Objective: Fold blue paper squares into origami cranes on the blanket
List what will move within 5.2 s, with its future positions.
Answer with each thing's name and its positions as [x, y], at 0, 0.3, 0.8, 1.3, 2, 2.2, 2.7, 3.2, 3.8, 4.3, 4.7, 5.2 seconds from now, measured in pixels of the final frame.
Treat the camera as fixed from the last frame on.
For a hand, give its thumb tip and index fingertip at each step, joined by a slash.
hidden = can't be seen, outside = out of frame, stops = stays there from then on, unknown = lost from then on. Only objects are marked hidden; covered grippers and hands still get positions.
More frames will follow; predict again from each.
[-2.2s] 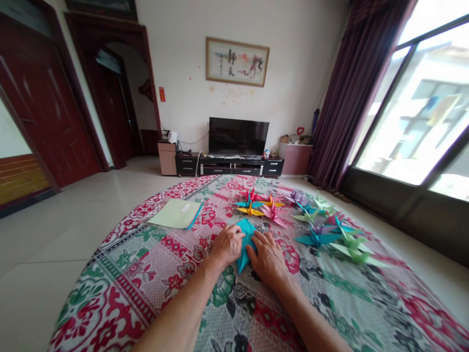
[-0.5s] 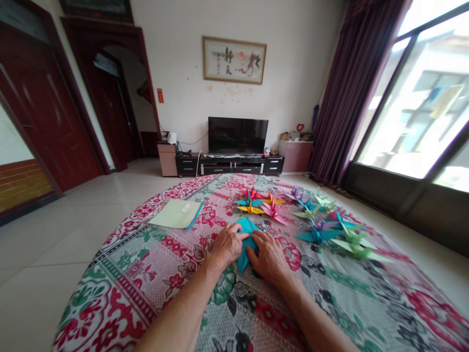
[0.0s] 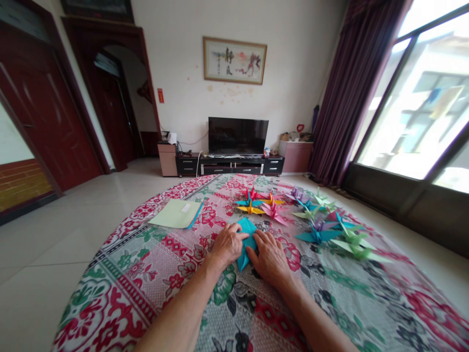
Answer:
left hand: [241, 238]/[249, 237] [240, 238]/[250, 238] [243, 237]/[251, 235] [243, 237]/[250, 236] [241, 239]/[245, 234] [240, 241]/[243, 233] [238, 259]/[238, 259] [238, 275]/[233, 274] [237, 279]/[234, 278] [238, 239]/[244, 233] [236, 236]/[242, 230] [235, 255]/[237, 259]
right hand: [249, 247]/[252, 235] [250, 247]/[248, 238] [249, 248]/[245, 243] [251, 245]/[245, 245] [249, 238]/[243, 236] [249, 238]/[244, 235] [248, 240]/[244, 236] [246, 241]/[244, 235] [246, 241]/[244, 235] [246, 241]/[244, 235] [247, 242]/[248, 227] [246, 241]/[245, 235]

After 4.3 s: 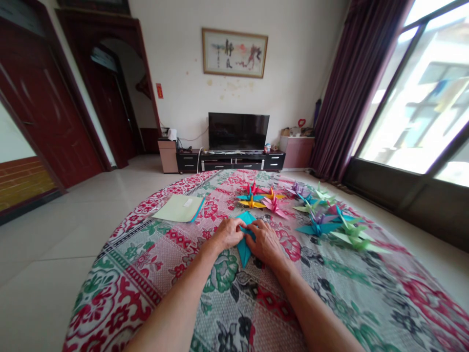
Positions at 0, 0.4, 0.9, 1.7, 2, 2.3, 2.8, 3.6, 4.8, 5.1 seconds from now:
left hand: [239, 232]/[245, 226] [238, 229]/[244, 224] [237, 246]/[239, 250] [241, 264]/[233, 261] [240, 267]/[233, 263] [242, 269]/[232, 262] [236, 264]/[232, 262] [241, 228]/[247, 227] [250, 235]/[248, 228] [249, 235]/[248, 227]
right hand: [247, 233]/[246, 228] [248, 234]/[249, 221] [248, 234]/[246, 228] [247, 234]/[246, 227] [246, 236]/[247, 228] [243, 237]/[246, 229] [241, 238]/[246, 229] [242, 237]/[251, 218] [267, 220]/[264, 216] [261, 230]/[258, 228]

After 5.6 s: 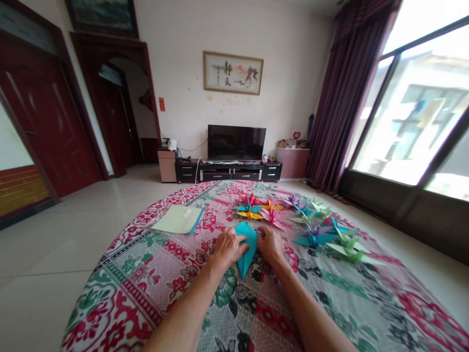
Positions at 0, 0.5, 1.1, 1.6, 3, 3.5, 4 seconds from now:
right hand: [262, 234]/[258, 229] [255, 229]/[252, 224] [249, 249]/[251, 244] [253, 251]/[249, 247] [250, 266]/[245, 251] [252, 267]/[251, 239] [255, 236]/[258, 227]

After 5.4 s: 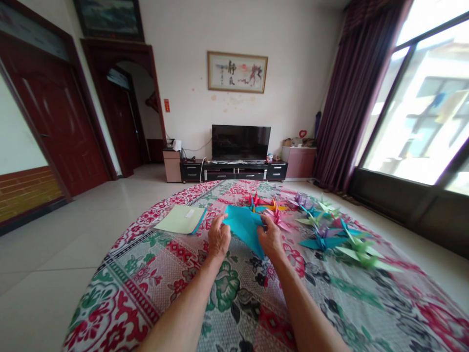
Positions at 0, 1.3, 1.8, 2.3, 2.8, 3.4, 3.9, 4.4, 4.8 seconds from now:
blue origami paper: [246, 226] [246, 230] [242, 216] [246, 215] [251, 222] [251, 229] [247, 236] [242, 238] [243, 241]
left hand: [224, 224]/[229, 215] [231, 224]/[227, 225] [229, 226]/[227, 211] [235, 230]/[231, 210] [219, 225]/[230, 205] [228, 241]/[242, 240] [224, 239]/[235, 242] [224, 241]/[235, 241] [228, 238]/[236, 229]
right hand: [260, 227]/[256, 216] [258, 224]/[256, 217] [265, 218]/[267, 213] [248, 223]/[251, 217] [257, 226]/[257, 221] [258, 233]/[256, 225] [255, 241]/[255, 232] [252, 250]/[244, 248] [255, 257]/[251, 263]

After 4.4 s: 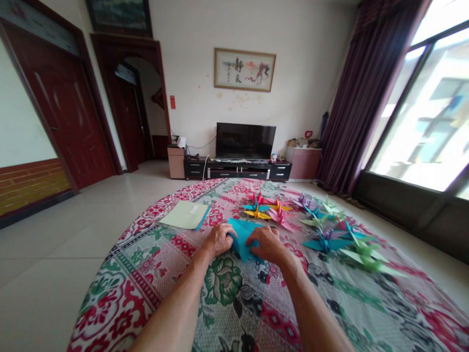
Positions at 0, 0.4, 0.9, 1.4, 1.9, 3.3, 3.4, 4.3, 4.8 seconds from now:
left hand: [228, 238]/[239, 238] [232, 235]/[239, 226] [226, 227]/[230, 219] [225, 224]/[228, 217] [226, 229]/[232, 220] [233, 223]/[238, 216] [234, 224]/[239, 216] [243, 237]/[247, 227] [241, 236]/[244, 229]
right hand: [255, 248]/[247, 246] [258, 255]/[254, 261] [246, 236]/[249, 248] [241, 245]/[247, 254] [246, 241]/[244, 248] [246, 237]/[249, 229] [247, 237]/[250, 230] [264, 232]/[264, 223] [266, 236]/[265, 227]

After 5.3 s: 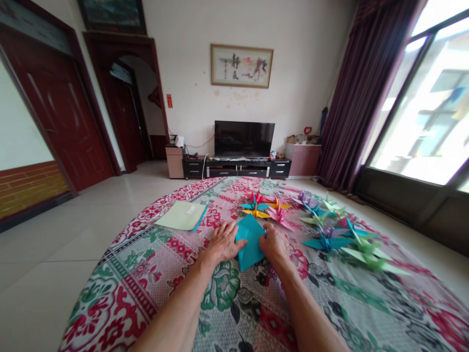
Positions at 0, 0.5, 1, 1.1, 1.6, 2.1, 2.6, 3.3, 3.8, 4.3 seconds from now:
left hand: [244, 241]/[240, 227] [243, 240]/[237, 226] [244, 241]/[239, 227] [244, 241]/[239, 226] [245, 241]/[239, 226] [244, 242]/[239, 226] [244, 241]/[240, 225] [242, 242]/[247, 237] stops
right hand: [266, 236]/[265, 227] [266, 235]/[265, 228] [265, 235]/[264, 228] [265, 235]/[264, 228] [264, 235]/[265, 227] [255, 222]/[247, 220] [252, 237]/[242, 233] [252, 238]/[243, 234] [265, 237]/[261, 231] [262, 251]/[254, 241]

